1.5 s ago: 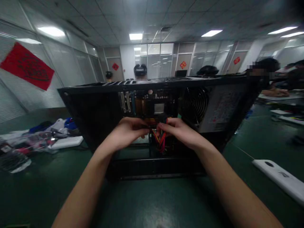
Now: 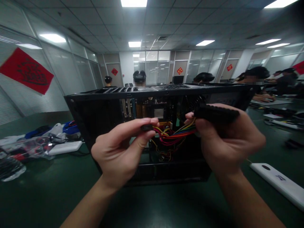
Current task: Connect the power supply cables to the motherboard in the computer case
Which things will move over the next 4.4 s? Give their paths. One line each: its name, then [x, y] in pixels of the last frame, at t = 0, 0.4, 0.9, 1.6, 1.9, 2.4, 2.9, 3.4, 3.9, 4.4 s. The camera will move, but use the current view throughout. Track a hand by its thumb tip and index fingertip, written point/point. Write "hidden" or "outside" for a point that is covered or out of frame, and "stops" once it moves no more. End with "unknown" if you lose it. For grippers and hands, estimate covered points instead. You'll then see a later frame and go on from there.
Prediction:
multicolored power supply cable bundle: [175, 132] [174, 139] [214, 143] [191, 144] [167, 137] [155, 139] [165, 140] [174, 141] [176, 138] [181, 139]
left hand: [154, 136]/[151, 123] [163, 127]/[161, 120] [161, 149]/[165, 149] [155, 151]/[157, 144] [153, 134]/[151, 133] [143, 120]/[146, 115] [145, 117]/[148, 113] [163, 153]/[169, 118] [155, 133]/[161, 122] [166, 139]/[164, 128]
right hand: [192, 124]/[199, 110] [177, 126]/[176, 133] unknown

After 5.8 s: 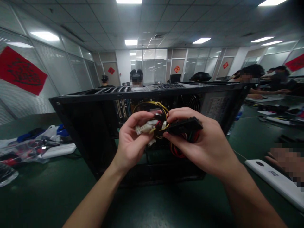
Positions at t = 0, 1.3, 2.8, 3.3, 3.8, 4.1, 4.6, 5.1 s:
multicolored power supply cable bundle: [171, 130] [170, 135] [199, 148] [168, 138] [158, 140] [154, 140] [158, 142] [157, 148]
left hand: [157, 132]/[152, 117] [147, 138]/[156, 135] [159, 142]/[154, 144] [154, 137]/[158, 135] [156, 126]/[158, 132] [147, 129]/[148, 138] [154, 136]/[153, 144] [151, 140]/[148, 145]
right hand: [167, 134]/[167, 125] [163, 134]/[163, 130] unknown

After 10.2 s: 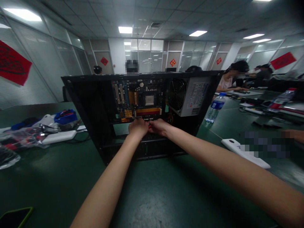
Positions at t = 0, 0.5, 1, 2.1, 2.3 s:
left hand: [147, 122]/[144, 126] [145, 121]/[144, 123] [146, 121]/[144, 123] [138, 122]/[140, 122] [104, 127]/[94, 114]
right hand: [149, 122]/[149, 123] [155, 122]/[153, 126] [155, 122]/[153, 125] [160, 123]/[157, 123] [190, 123]/[208, 110]

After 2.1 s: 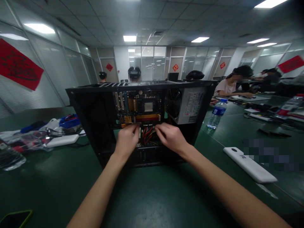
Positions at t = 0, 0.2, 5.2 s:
black computer case: [143, 123] [143, 123] [70, 126]
multicolored power supply cable bundle: [149, 135] [166, 121] [166, 121]
left hand: [137, 128]/[139, 128] [103, 134]/[93, 122] unknown
right hand: [158, 130]/[155, 129] [187, 131]/[204, 119] [75, 147]/[89, 120]

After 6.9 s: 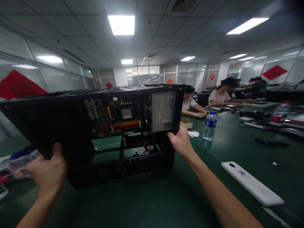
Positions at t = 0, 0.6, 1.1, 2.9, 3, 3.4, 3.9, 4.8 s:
black computer case: [107, 136] [127, 136] [132, 133] [136, 132] stops
multicolored power supply cable bundle: [149, 146] [149, 146] [149, 146] hidden hidden [141, 142] [134, 137] [121, 133]
right hand: [169, 132]/[165, 123] [175, 134]/[174, 127] [172, 130]/[170, 123] unknown

